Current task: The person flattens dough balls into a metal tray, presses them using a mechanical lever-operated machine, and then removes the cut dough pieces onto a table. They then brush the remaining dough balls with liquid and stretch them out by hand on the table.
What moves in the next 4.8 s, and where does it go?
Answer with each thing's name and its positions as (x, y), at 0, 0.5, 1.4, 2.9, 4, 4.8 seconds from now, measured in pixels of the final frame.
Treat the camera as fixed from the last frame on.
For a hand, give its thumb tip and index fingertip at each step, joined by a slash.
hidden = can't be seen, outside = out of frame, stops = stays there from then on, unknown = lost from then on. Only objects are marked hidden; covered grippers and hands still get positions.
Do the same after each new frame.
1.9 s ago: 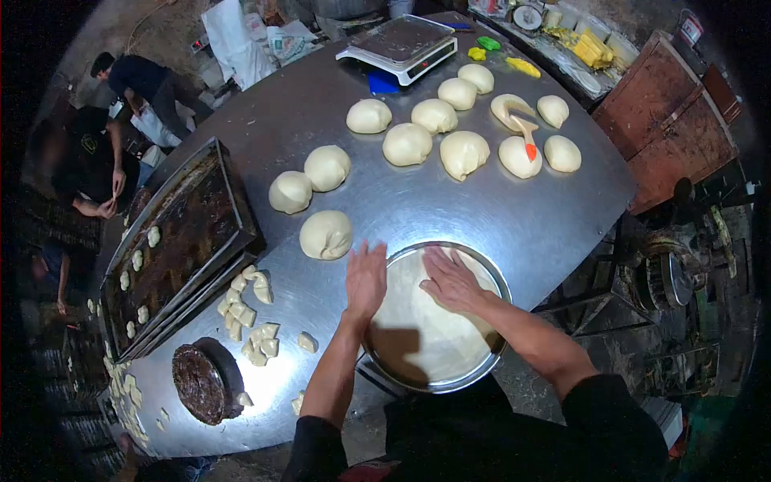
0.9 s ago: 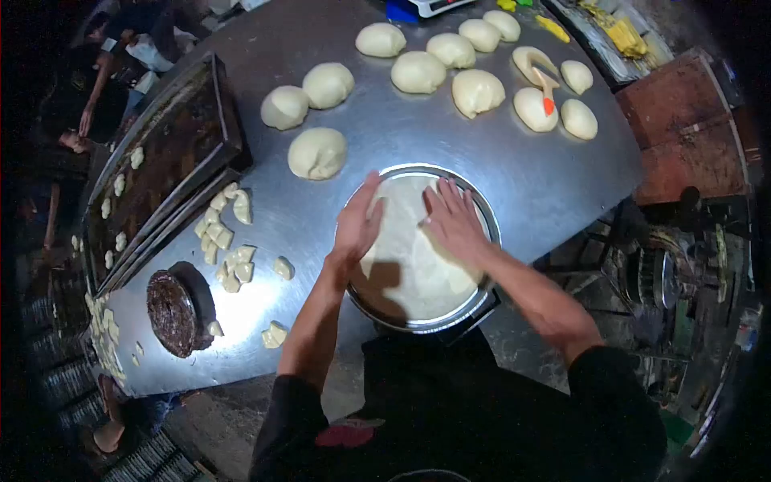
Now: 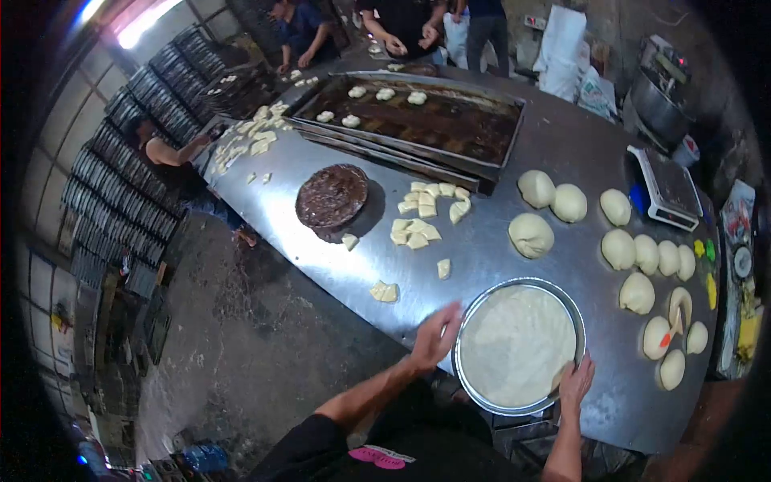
round metal tray with handle: (519, 346) (516, 401) outside outside stops
sheet of dough cut into pieces: (517, 346) (515, 402) outside hidden hidden hidden
left hand: (459, 321)/(458, 306) (465, 403)/(472, 399) outside unknown
right hand: (575, 364)/(587, 352) (515, 454)/(527, 451) outside outside outside unknown

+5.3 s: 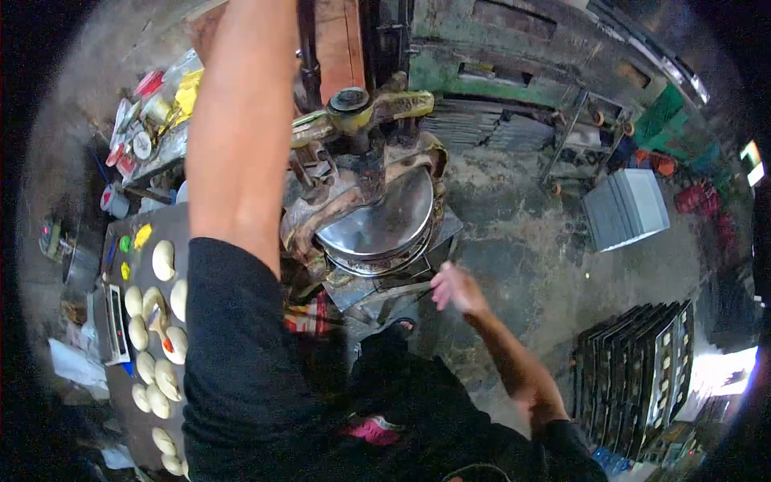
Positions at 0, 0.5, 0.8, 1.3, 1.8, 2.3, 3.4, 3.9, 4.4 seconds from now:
round metal tray with handle: (379, 247) (397, 259) (451, 356) (537, 479) outside hidden hidden hidden hidden
sheet of dough cut into pieces: hidden (403, 271) (443, 351) (537, 476) outside hidden hidden hidden hidden
dough press lever: (349, 77) outside outside hidden hidden hidden hidden hidden hidden

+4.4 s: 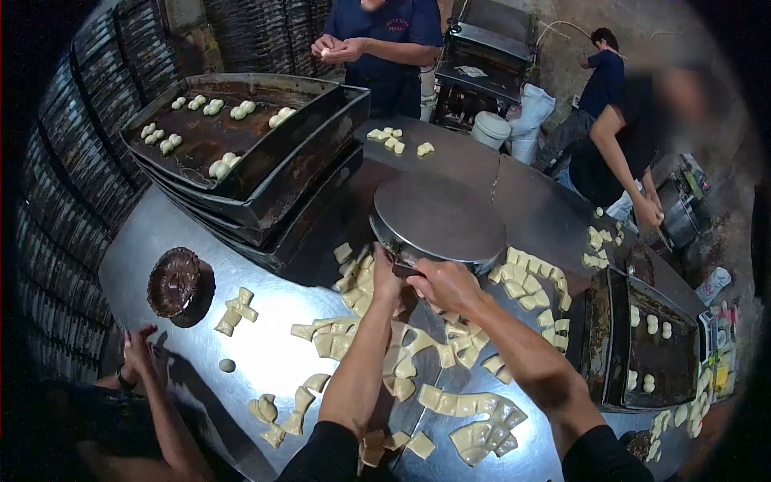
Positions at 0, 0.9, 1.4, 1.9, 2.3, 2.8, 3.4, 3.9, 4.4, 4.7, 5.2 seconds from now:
round metal tray with handle: (438, 223) (443, 205) (444, 165) (459, 166) (458, 179) (488, 173) (588, 219) (625, 367) outside outside outside
sheet of dough cut into pieces: (448, 307) (438, 280) (454, 189) (469, 190) (443, 189) (467, 185) (467, 185) (467, 185) (467, 185) (467, 185) hidden
left hand: (396, 252)/(398, 247) (460, 207)/(458, 186) (481, 223)/(480, 201) (501, 234)/(501, 228) (518, 227)/(520, 221) (521, 296)/(524, 281) (365, 438)/(366, 422) (451, 468)/(451, 450) outside outside outside
right hand: (412, 281)/(423, 273) (432, 249)/(436, 236) (470, 185)/(475, 183) (479, 185)/(486, 182) (481, 215)/(492, 215) (511, 204)/(518, 206) (631, 222)/(623, 239) unknown

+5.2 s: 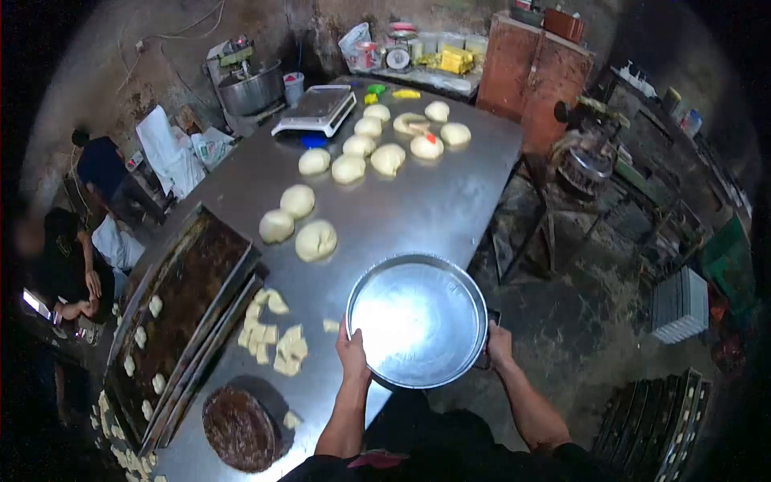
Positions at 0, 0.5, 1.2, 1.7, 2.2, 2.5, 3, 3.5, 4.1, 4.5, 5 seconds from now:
round metal tray with handle: (417, 321) (413, 259) (404, 276) (403, 251) (404, 250) (407, 251) (396, 262) stops
pastry brush with orange tip: (420, 130) (420, 130) (396, 182) (392, 224) (452, 259) (381, 254) (367, 271) (402, 154) (401, 121) stops
dough ball: (388, 159) (388, 159) (388, 159) (388, 159) (388, 159) (388, 159) (388, 159) (388, 159) (390, 160) (409, 154) (457, 191)
left hand: (362, 331)/(352, 312) (363, 278)/(352, 269) (376, 318)/(361, 321) (365, 286)/(355, 287) (362, 280)/(352, 280) (365, 284)/(355, 284) (357, 302)/(346, 302) (302, 255)/(292, 268) (395, 139)/(390, 137) (411, 131)/(401, 137) (454, 180)/(438, 179)
right hand: (493, 320)/(484, 339) (466, 159)/(462, 156) (402, 175)/(399, 173) (417, 237)/(414, 238) (446, 238)/(444, 238) (389, 243)/(386, 246) (378, 262)/(365, 259) (406, 149)/(403, 146) (409, 121)/(396, 117) (425, 152)/(415, 149) (461, 174)/(461, 177)

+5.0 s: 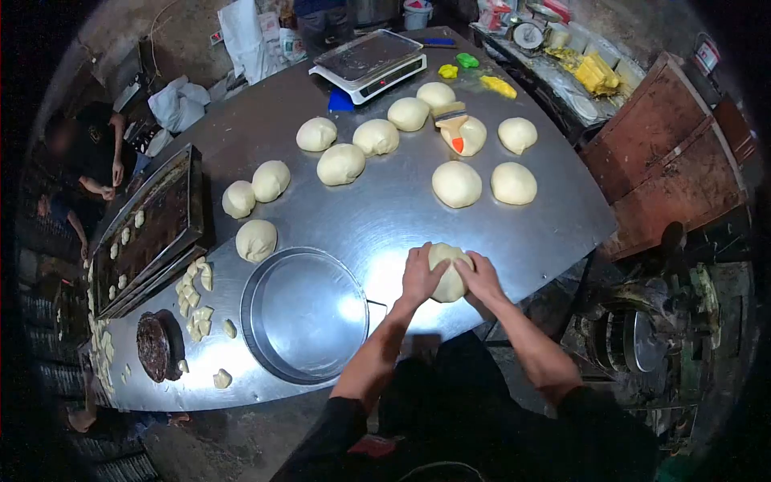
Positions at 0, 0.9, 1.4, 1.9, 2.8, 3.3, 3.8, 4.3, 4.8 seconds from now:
dough ball: (447, 272) (457, 274) (452, 264) (457, 268) (456, 269) (456, 261) stops
dough ball: (255, 240) (255, 240) (255, 240) (255, 240) (255, 240) (255, 240) (255, 243) (375, 200) (377, 198)
dough ball: (239, 199) (239, 199) (239, 199) (239, 199) (239, 199) (239, 199) (239, 199) (243, 197) (288, 217)
left hand: (444, 262)/(428, 244) (474, 252)/(464, 224) (453, 289)/(441, 256) (477, 339)/(476, 300) (457, 277)/(444, 253) (438, 263)/(429, 243) (220, 246)/(217, 245) (238, 191)/(226, 189) (230, 174)/(224, 154)
right hand: (461, 260)/(467, 255) (448, 271)/(435, 243) (467, 271)/(461, 245) (437, 252)/(432, 226) (465, 259)/(468, 234) (449, 242)/(445, 219) (244, 233)/(246, 214) (373, 186)/(373, 165) (281, 200)/(290, 182)

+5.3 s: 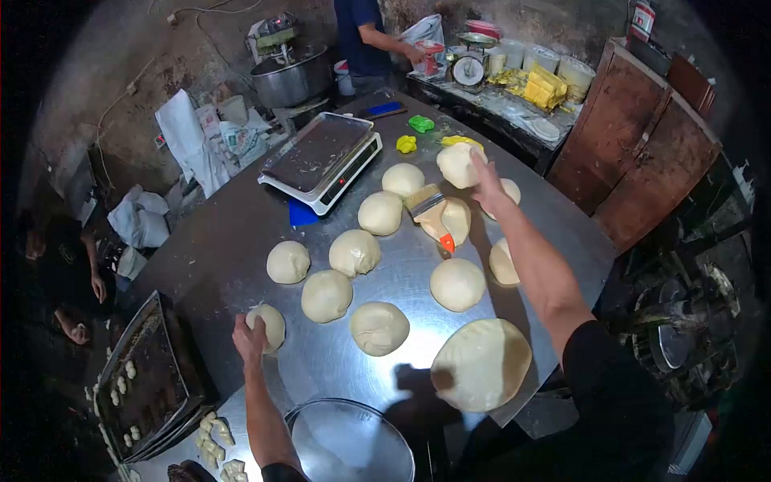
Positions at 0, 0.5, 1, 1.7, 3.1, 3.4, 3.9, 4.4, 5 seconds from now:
round metal tray with handle: (347, 448) (347, 448) (347, 448) (347, 448) (347, 448) (358, 465) (383, 470) (408, 453) (428, 437)
dough ball: (481, 364) (481, 364) (481, 364) (483, 363) (341, 459) (356, 467) (383, 466) (400, 454) (426, 444)
dough ball: (265, 328) (425, 316) (544, 226) stops
left hand: (259, 317)/(250, 319) (430, 296)/(413, 267) (476, 367)/(467, 342) (461, 352)/(450, 342) (344, 470)/(317, 453) (359, 478)/(337, 462) (375, 468)/(350, 446) (387, 456)/(365, 438) (414, 437)/(397, 413)
right hand: (466, 161)/(478, 162) (450, 318)/(439, 283) (520, 280)/(517, 261) (499, 330)/(495, 316) (321, 460)/(317, 432) (329, 458)/(330, 435) (379, 462)/(381, 434) (397, 433)/(404, 408) (420, 432)/(421, 405)

